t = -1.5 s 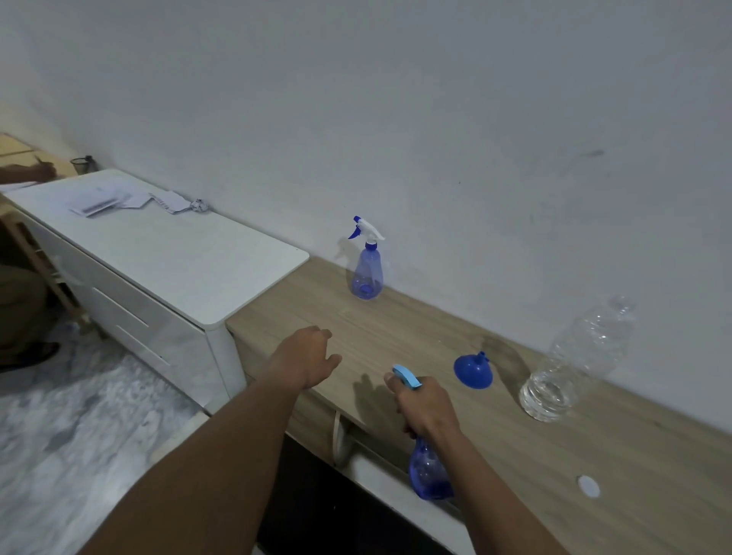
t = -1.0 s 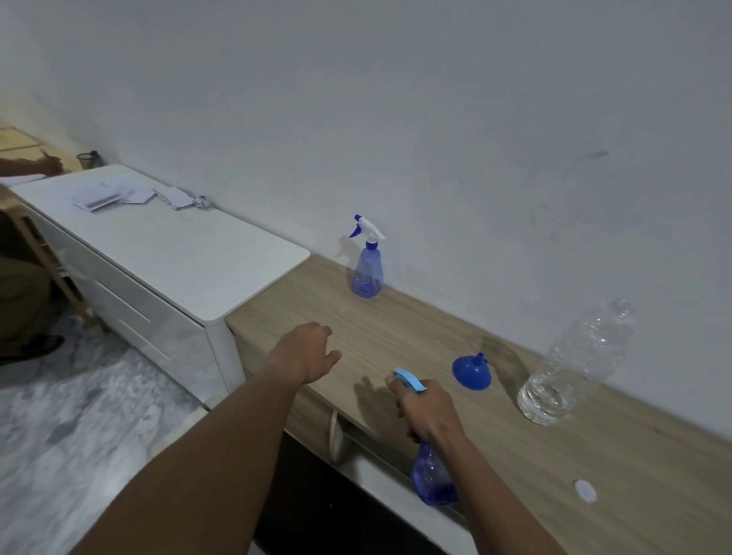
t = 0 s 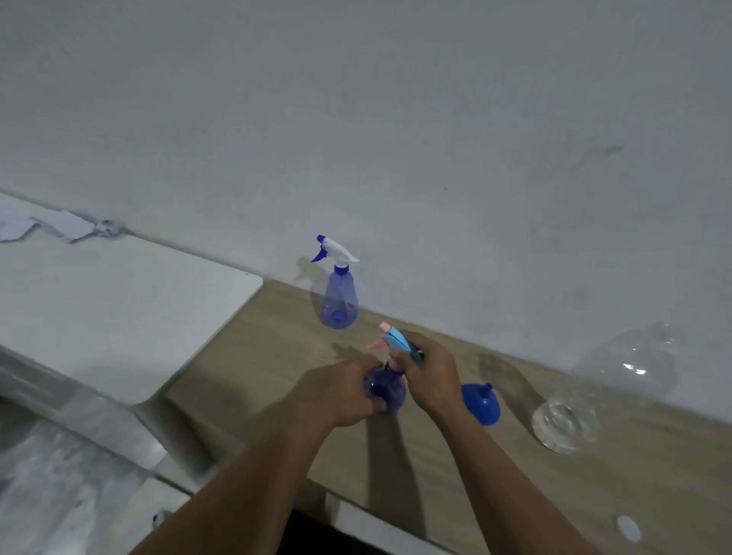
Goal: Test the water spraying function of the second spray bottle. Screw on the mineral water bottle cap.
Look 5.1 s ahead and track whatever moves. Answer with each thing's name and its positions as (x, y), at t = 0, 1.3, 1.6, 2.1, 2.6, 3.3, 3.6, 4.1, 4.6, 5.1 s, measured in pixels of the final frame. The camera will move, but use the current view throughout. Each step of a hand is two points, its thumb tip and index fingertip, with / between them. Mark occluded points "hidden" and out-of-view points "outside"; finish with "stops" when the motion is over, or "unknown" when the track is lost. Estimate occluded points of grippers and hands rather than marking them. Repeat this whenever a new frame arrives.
small purple spray bottle with light blue and pink head: (388, 375) (397, 316) stops
white bottle cap: (628, 528) (628, 528) (628, 528) hidden hidden (672, 320) (660, 325) (660, 326) (656, 324) (652, 322)
left hand: (384, 406)/(385, 378) (392, 334)/(389, 322) (433, 356)/(435, 337) (560, 425)/(552, 401) (580, 435)/(556, 400) (623, 428)/(572, 359) (620, 426)/(574, 360) (611, 422)/(565, 359) (613, 420)/(572, 359) (614, 419)/(575, 358)
right hand: (395, 355)/(385, 344) (428, 321)/(440, 306) (476, 374)/(483, 365) (600, 490)/(610, 481) (624, 521)/(617, 515) (673, 328)/(662, 308) (655, 329)/(650, 313) (658, 328)/(661, 327) (673, 330)/(646, 317) (673, 324)/(642, 307)

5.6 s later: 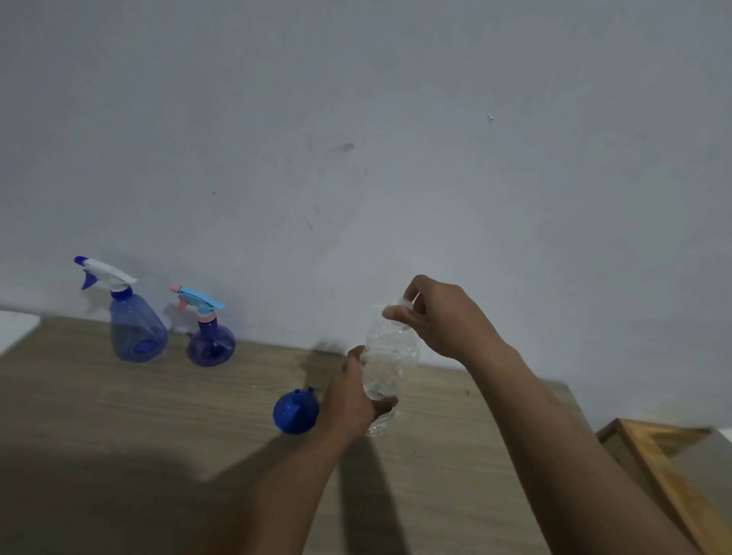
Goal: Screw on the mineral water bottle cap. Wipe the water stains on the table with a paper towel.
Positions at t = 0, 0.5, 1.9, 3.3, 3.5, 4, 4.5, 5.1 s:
white bottle cap: (405, 306) (404, 306) (391, 306) (327, 262) stops
clear plastic water bottle: (389, 364) (385, 366) (381, 365) (324, 340) stops
blue funnel: (296, 411) (296, 411) (303, 405) (269, 358) stops
left hand: (399, 399)/(365, 347) (400, 400)/(362, 348) (318, 418)/(289, 374) (303, 383)/(299, 375) (375, 393)/(377, 378) (523, 462)/(533, 447) (552, 466)/(556, 458) (560, 451)/(581, 454)
right hand: (386, 306)/(407, 303) (388, 306)/(403, 305) (365, 382)/(423, 345) (361, 361)/(388, 341) (428, 403)/(445, 388) (584, 523)/(587, 511) (609, 540)/(605, 546) (623, 519)/(622, 527)

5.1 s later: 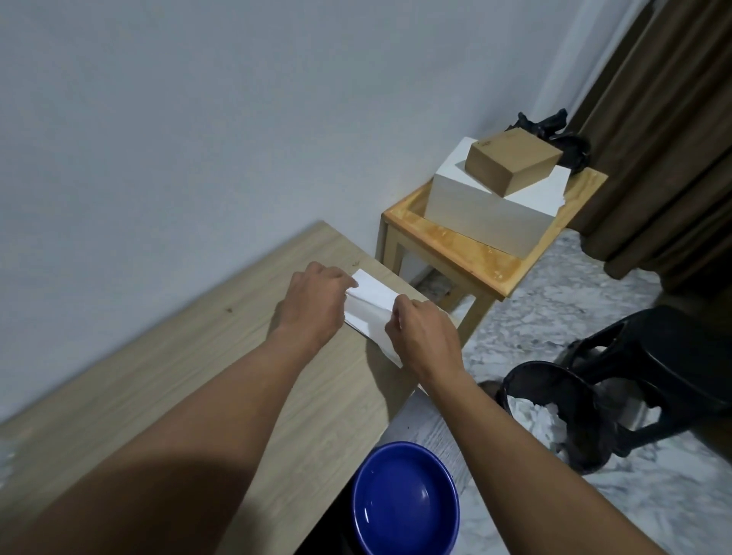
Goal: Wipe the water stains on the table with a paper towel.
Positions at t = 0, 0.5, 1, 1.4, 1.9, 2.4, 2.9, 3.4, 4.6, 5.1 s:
white paper towel: (373, 304) (384, 304) (390, 287) (392, 263) (368, 236) outside hidden hidden outside outside
left hand: (334, 295)/(352, 282) (356, 261)/(369, 259) (366, 237)/(369, 234) (360, 218)/(369, 215) (322, 194)/(333, 191) outside unknown
right hand: (399, 314)/(401, 321) (424, 274)/(412, 269) (432, 239)/(421, 246) (438, 217)/(425, 224) (409, 190)/(395, 186) (74, 276)/(46, 276) unknown

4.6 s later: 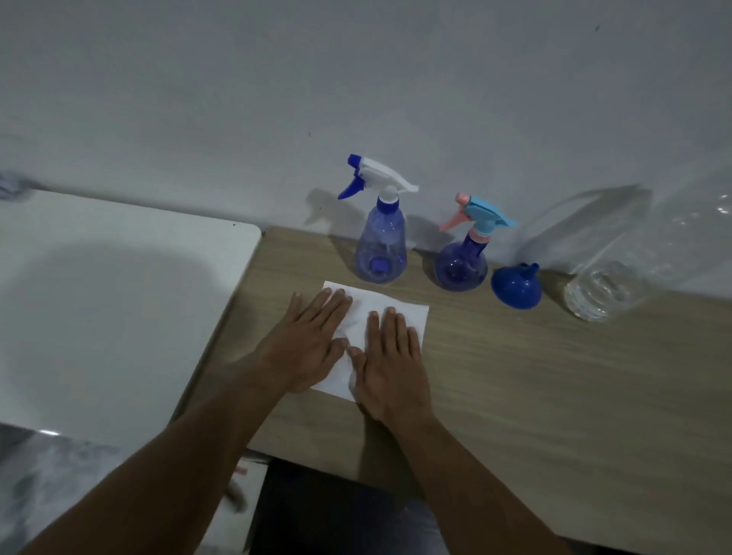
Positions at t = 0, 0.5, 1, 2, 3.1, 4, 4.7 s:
white paper towel: (364, 338) (442, 352) (572, 362) (551, 394) (370, 404) (701, 495) outside
left hand: (343, 337)/(344, 297) (427, 353)/(421, 310) (560, 369)/(550, 326) (539, 414)/(522, 362) (353, 435)/(346, 375) (686, 515)/(668, 450) outside
right hand: (355, 346)/(377, 309) (441, 364)/(458, 324) (580, 377)/(591, 338) (565, 426)/(568, 381) (382, 418)/(391, 373) outside/(731, 471) outside

